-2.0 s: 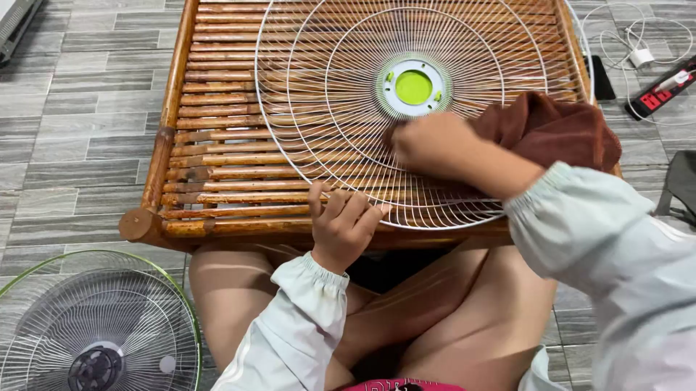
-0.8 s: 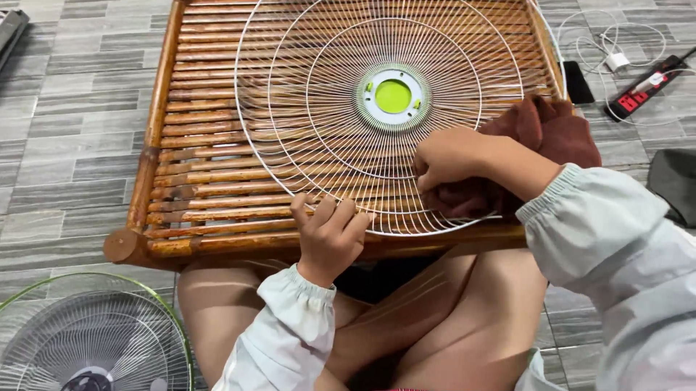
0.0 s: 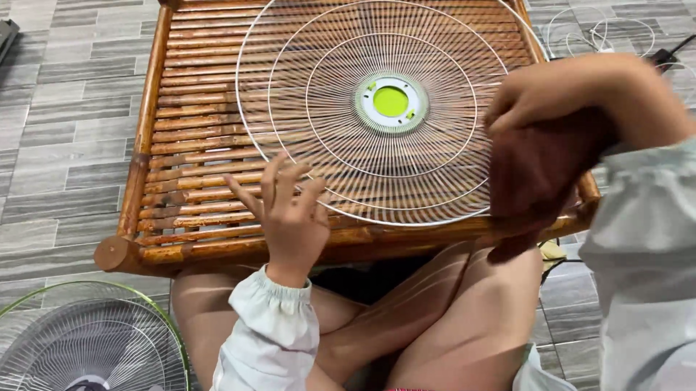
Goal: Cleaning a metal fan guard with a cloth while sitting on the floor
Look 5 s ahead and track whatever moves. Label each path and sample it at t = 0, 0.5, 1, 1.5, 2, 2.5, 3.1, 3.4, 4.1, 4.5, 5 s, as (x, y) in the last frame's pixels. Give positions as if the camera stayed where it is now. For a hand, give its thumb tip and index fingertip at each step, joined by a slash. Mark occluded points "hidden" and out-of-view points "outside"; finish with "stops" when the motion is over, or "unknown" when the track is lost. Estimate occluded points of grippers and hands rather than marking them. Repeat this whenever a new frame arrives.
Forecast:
white wire fan guard with green hub: (390, 101) (384, 88) (382, 92) (383, 90) (380, 92) (387, 102) (391, 99) (402, 100) stops
brown cloth: (538, 174) (489, 165) (487, 169) (493, 168) (497, 187) (497, 194) (489, 191) (500, 203) (502, 205) (488, 197) (479, 197)
left hand: (320, 188)/(326, 189) (371, 215)/(363, 233) (379, 212)/(365, 227) (379, 209)/(361, 227) (372, 212)/(358, 228) (376, 222)/(371, 229) (383, 217)/(365, 234) (387, 218)/(367, 234) (384, 218)/(365, 232) (386, 219)/(364, 234) (392, 221)/(376, 235)
right hand: (499, 137)/(502, 143) (373, 168)/(379, 164) (392, 171)/(393, 162) (401, 183)/(409, 176) (418, 178)/(431, 167) (439, 172)/(443, 169) (430, 146)/(434, 137) (453, 163)/(465, 157) (469, 152)/(485, 145) (447, 125)/(455, 124) (430, 123)/(439, 121)

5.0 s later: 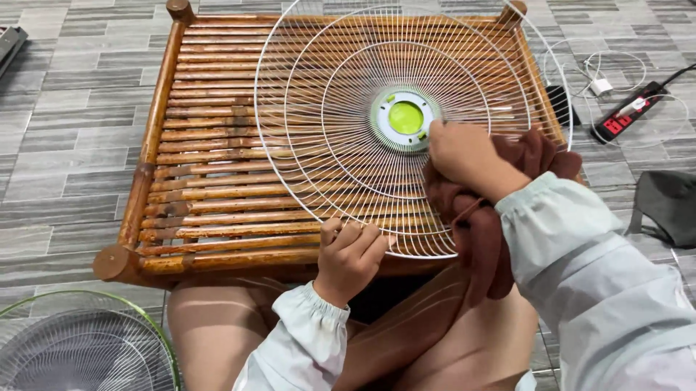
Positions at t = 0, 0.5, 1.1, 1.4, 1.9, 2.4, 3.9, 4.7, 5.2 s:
white wire fan guard with green hub: (406, 117) (387, 133) (374, 138) (377, 131) (382, 126) (390, 126) (416, 138) (418, 135) (412, 137)
brown cloth: (481, 212) (480, 202) (468, 191) (473, 180) (470, 173) (467, 177) (458, 217) (452, 210) (453, 207)
left hand: (395, 230)/(379, 244) (426, 258)/(423, 260) (471, 252)/(467, 255) (469, 246)/(466, 259) (458, 250)/(452, 258) (431, 257)/(425, 264) (371, 251)/(343, 251) (326, 224)/(307, 198) (315, 226)/(294, 197)
right hand: (434, 138)/(443, 137) (425, 140)/(432, 143) (405, 136)/(408, 137) (443, 112)/(450, 116) (438, 91)/(448, 95) (438, 83)/(450, 85) (432, 117)/(429, 112) (464, 103)/(470, 105) (442, 116)/(447, 103)

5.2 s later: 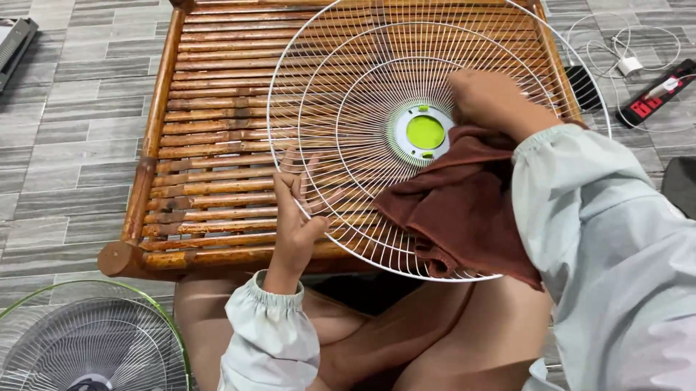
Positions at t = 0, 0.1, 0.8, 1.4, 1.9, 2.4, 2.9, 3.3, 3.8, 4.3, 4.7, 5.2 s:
white wire fan guard with green hub: (425, 133) (424, 133) (418, 141) (418, 136) (412, 133) (413, 134) (414, 145) (428, 148) (425, 143) (422, 143) (428, 142) (399, 112)
brown cloth: (465, 203) (471, 195) (460, 191) (456, 186) (452, 185) (451, 185) (452, 192) (466, 198) (512, 179) (605, 140) (482, 201) (464, 166)
left hand: (323, 223)/(302, 194) (319, 225)/(302, 192) (325, 227)/(291, 196) (323, 227)/(308, 185) (329, 224)/(309, 183) (330, 225)/(313, 187) (334, 222)/(304, 203) (335, 219)/(307, 202) (335, 211)/(304, 203) (309, 182)/(282, 175) (289, 138)/(284, 124) (275, 156)/(260, 130)
right hand: (457, 108)/(462, 94) (469, 80)/(475, 71) (438, 76)/(440, 73) (421, 79)/(431, 90) (411, 82)/(421, 84) (397, 81)/(412, 83) (394, 98)/(406, 99) (420, 81)/(429, 88) unknown

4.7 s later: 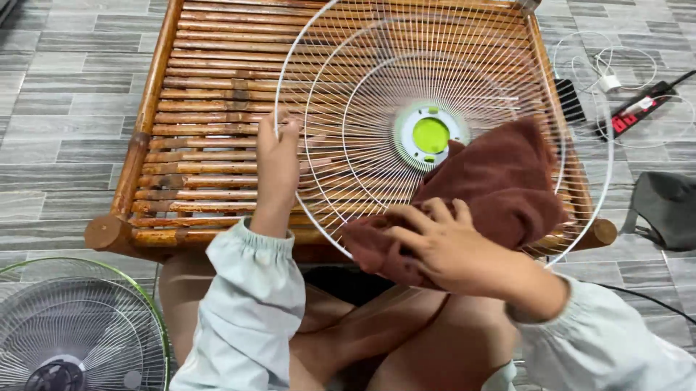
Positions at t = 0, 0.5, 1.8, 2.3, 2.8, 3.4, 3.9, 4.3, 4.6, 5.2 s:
white wire fan guard with green hub: (431, 135) (407, 101) (389, 84) (390, 83) (383, 85) (379, 76) (386, 72) (382, 77) (382, 72) (398, 86)
brown cloth: (478, 195) (466, 160) (468, 102) (509, 128) (614, 179) (472, 153) (455, 161) (443, 170) (456, 154) (456, 181)
left hand: (291, 121)/(286, 107) (278, 137)/(265, 110) (266, 149)/(243, 116) (270, 152)/(248, 115) (271, 156)/(244, 116) (275, 155)/(239, 114) (273, 160)/(245, 117) (274, 156)/(245, 122) (275, 158)/(244, 119) (271, 130)/(237, 93)
right hand: (409, 262)/(397, 236) (375, 267)/(360, 228) (370, 170)/(372, 159) (532, 50)/(502, 28) (504, 81)/(478, 53) (378, 167)/(378, 144) (364, 176)/(356, 168) (351, 209)/(345, 214) (381, 166)/(377, 164) (370, 200)/(372, 199)

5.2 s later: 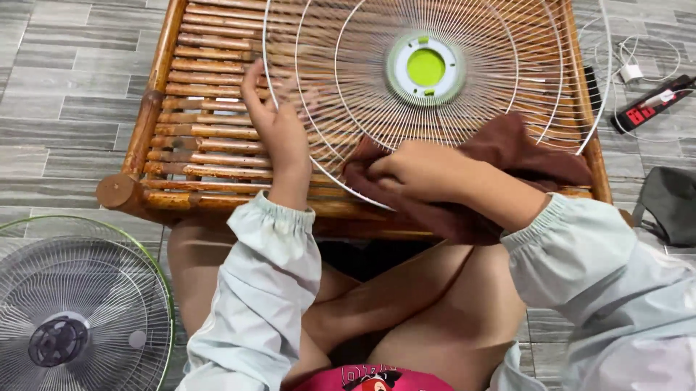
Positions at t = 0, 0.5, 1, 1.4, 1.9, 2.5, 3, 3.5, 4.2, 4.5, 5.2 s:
white wire fan guard with green hub: (425, 67) (415, 58) (429, 82) (420, 82) (424, 82) (427, 84) (422, 83) (422, 78) (425, 75) (422, 78) (427, 82)
brown cloth: (478, 168) (480, 150) (445, 185) (441, 180) (452, 179) (437, 195) (434, 188) (442, 184) (441, 185) (446, 178) (455, 185)
left hand: (291, 105)/(259, 64) (319, 110)/(270, 84) (302, 124)/(268, 89) (285, 128)/(261, 98) (295, 133)/(261, 97) (293, 134)/(261, 99) (293, 135)/(259, 98) (291, 133)/(258, 97) (294, 138)/(256, 92) (296, 140)/(257, 95) (297, 150)/(259, 101)
right hand: (388, 183)/(390, 183) (402, 143)/(411, 132) (353, 175)/(353, 163) (336, 184)/(333, 185) (377, 147)/(379, 142) (353, 197)/(358, 192) (354, 198)/(347, 189) (385, 154)/(378, 138) (394, 156)/(389, 139) (377, 203)/(363, 185) (395, 222)/(369, 209)

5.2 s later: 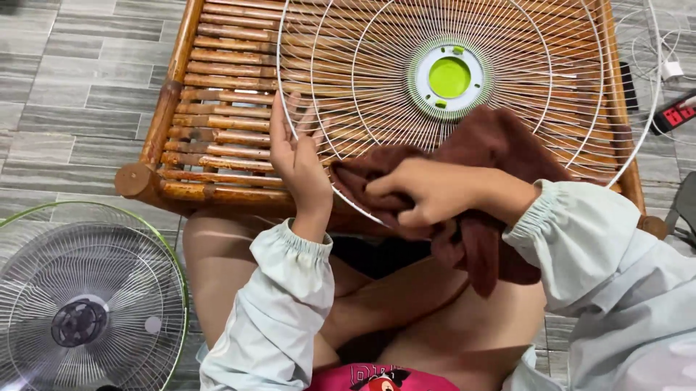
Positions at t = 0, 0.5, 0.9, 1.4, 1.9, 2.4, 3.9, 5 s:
white wire fan guard with green hub: (449, 77) (440, 78) (449, 80) (461, 85) (442, 71) (441, 70) (448, 70) (450, 67)
brown cloth: (473, 185) (474, 190) (455, 193) (434, 209) (446, 186) (474, 194) (498, 166) (498, 166)
left hand: (313, 144)/(277, 93) (306, 114)/(277, 69) (337, 113)/(294, 91) (311, 132)/(293, 100) (317, 141)/(288, 112) (324, 141)/(291, 112) stops
right hand: (409, 220)/(383, 205) (446, 146)/(442, 118) (401, 140)/(400, 113) (351, 172)/(336, 144) (349, 173)/(328, 149) (412, 159)/(412, 145) (453, 293)/(492, 295) (471, 313)/(525, 316)

